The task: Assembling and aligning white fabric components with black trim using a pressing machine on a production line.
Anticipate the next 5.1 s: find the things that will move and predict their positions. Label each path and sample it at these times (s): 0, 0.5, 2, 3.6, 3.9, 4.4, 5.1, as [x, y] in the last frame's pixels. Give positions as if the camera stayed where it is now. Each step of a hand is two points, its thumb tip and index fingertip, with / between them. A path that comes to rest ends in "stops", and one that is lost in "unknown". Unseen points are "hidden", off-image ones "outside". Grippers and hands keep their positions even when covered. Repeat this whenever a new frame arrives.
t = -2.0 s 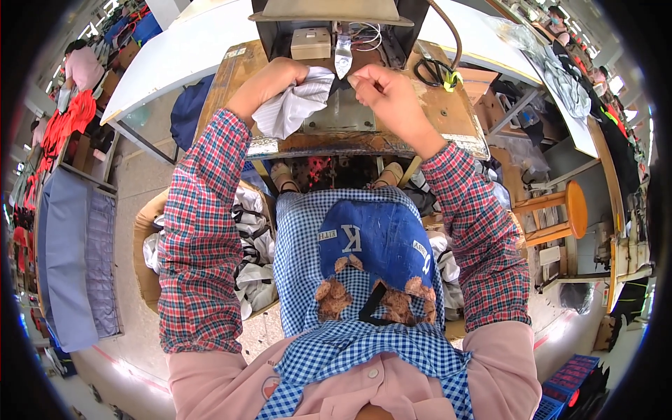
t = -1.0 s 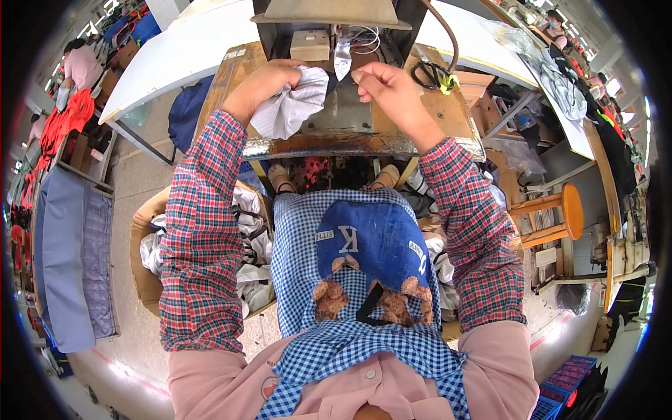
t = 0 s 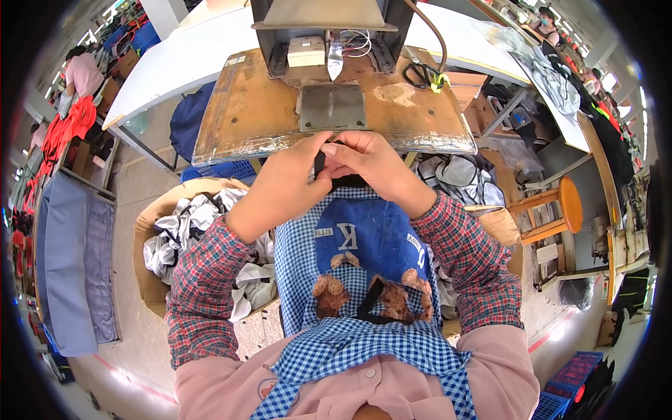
white fabric piece with black trim: [319, 165] [305, 194] [314, 126] [316, 127] [315, 127] [315, 127] [490, 252]
left hand: [328, 175]/[331, 136] [323, 164]/[323, 165] [321, 90]/[326, 94] [319, 89]/[325, 91] [321, 90]/[326, 91] [318, 89]/[323, 91] [439, 236]/[456, 202]
right hand: [329, 147]/[322, 156] [340, 155]/[337, 166] [343, 80]/[339, 91] [342, 79]/[339, 87] [343, 79]/[338, 87] [344, 74]/[338, 82] [353, 203]/[346, 208]

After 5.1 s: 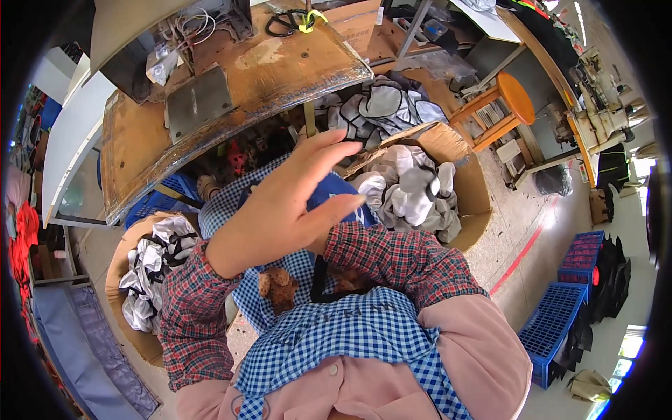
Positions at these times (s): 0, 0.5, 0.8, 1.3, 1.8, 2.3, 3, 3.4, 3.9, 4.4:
white fabric piece with black trim: hidden hidden hidden [137, 277] [129, 287] [198, 271] [198, 250] [201, 254] [222, 270] [229, 272]
left hand: [339, 195]/[348, 146] [160, 238]/[158, 231] [168, 286]/[163, 286] [151, 280]/[149, 290] [154, 253]/[160, 253] [288, 276]/[284, 266] [289, 359]/[289, 357] [288, 346]/[290, 342] [300, 299]/[301, 294] [307, 288]/[308, 281]
right hand: [260, 185]/[256, 194] [256, 159]/[251, 169] [278, 155]/[273, 160] [280, 156]/[274, 161] [248, 182]/[244, 189] [227, 237]/[231, 245] [248, 224]/[246, 234] [246, 235]/[245, 243] [244, 244]/[250, 256] [244, 243]/[250, 253]

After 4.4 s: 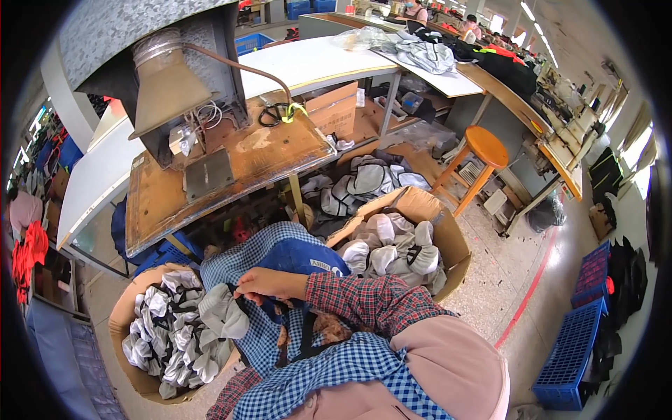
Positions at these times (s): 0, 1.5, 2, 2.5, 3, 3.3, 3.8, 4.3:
white fabric piece with black trim: [224, 312] [207, 310] [197, 309] [203, 304] [207, 306] [218, 306] [212, 287] [211, 302]
left hand: [291, 331]/[293, 327] [189, 321]/[192, 322] [187, 260]/[186, 261] [201, 294]/[193, 291] [214, 289]/[203, 286] [224, 288]/[221, 276] [211, 278]/[210, 267] [212, 285]/[225, 277]
right hand: [238, 289]/[243, 298] [230, 305]/[232, 306] [227, 294]/[227, 295] [217, 257]/[217, 261] [216, 274]/[204, 264] [222, 272]/[214, 265] [225, 256]/[224, 250] [239, 268]/[228, 263]

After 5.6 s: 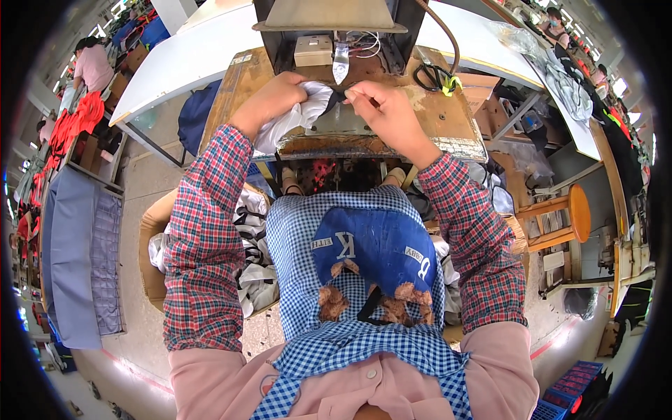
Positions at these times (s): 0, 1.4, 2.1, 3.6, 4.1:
white fabric piece with black trim: [297, 115] [300, 109] [310, 171] [316, 160] [321, 136]
left hand: [305, 98]/[317, 95] [303, 90]/[319, 81] [321, 151]/[334, 143] [322, 129]/[324, 124] [322, 97]/[327, 97]
right hand: [350, 98]/[350, 101] [353, 84]/[352, 87] [340, 137]/[332, 150] [346, 117]/[343, 128] [346, 86]/[342, 95]

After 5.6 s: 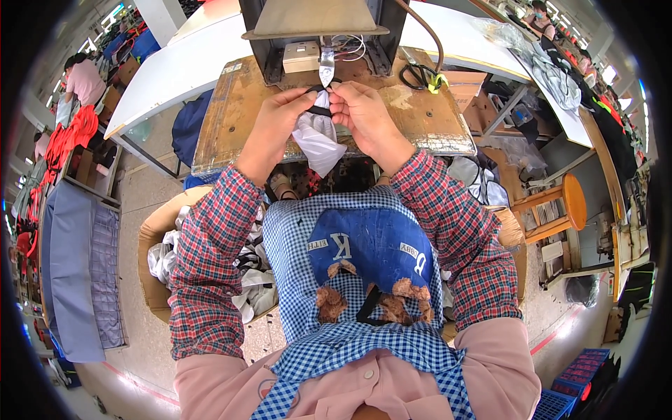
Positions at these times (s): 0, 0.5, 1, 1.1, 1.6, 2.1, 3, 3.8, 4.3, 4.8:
white fabric piece with black trim: [318, 134] [317, 133] [297, 163] [298, 173] [471, 223] stops
white fabric piece with black trim: hidden hidden hidden hidden hidden [204, 275] [198, 220] [318, 232] [322, 261] [345, 270]
right hand: [334, 84]/[332, 95] [335, 84]/[333, 95] [362, 124]/[361, 135] [371, 157]/[366, 169] [388, 195]/[382, 203] [377, 201]/[366, 200] [339, 221]/[330, 225] [338, 223]/[331, 223] [341, 244]/[332, 222] [340, 231]/[338, 226]

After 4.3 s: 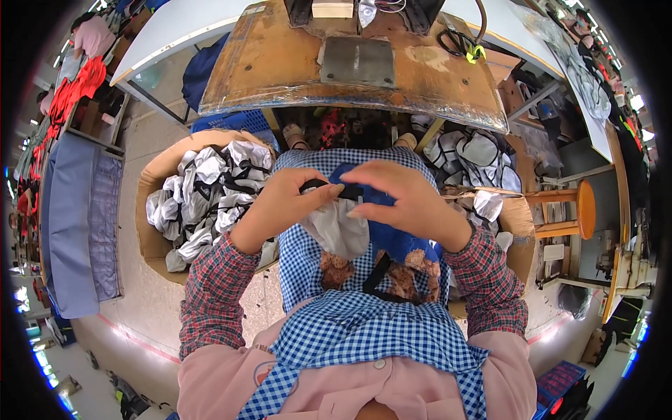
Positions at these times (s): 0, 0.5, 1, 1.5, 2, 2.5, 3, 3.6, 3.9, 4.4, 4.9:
white fabric piece with black trim: [336, 220] [360, 234] [330, 233] [330, 224] [321, 225] [318, 170] [313, 88] [313, 63] stops
left hand: [338, 191]/[330, 194] [354, 214]/[341, 191] [327, 216]/[334, 205] [323, 200]/[329, 190] [326, 194]/[334, 188] [319, 140]/[326, 135] [321, 52]/[326, 49] [328, 31]/[333, 29] stops
right hand: [361, 204]/[353, 178] [360, 189]/[358, 183] [373, 212]/[338, 199] [373, 200]/[365, 185] [369, 203]/[357, 186] [376, 152]/[378, 146] [374, 65]/[378, 61] [373, 41]/[375, 39] [375, 36]/[378, 36] [376, 33]/[379, 34] [380, 33]/[382, 35]

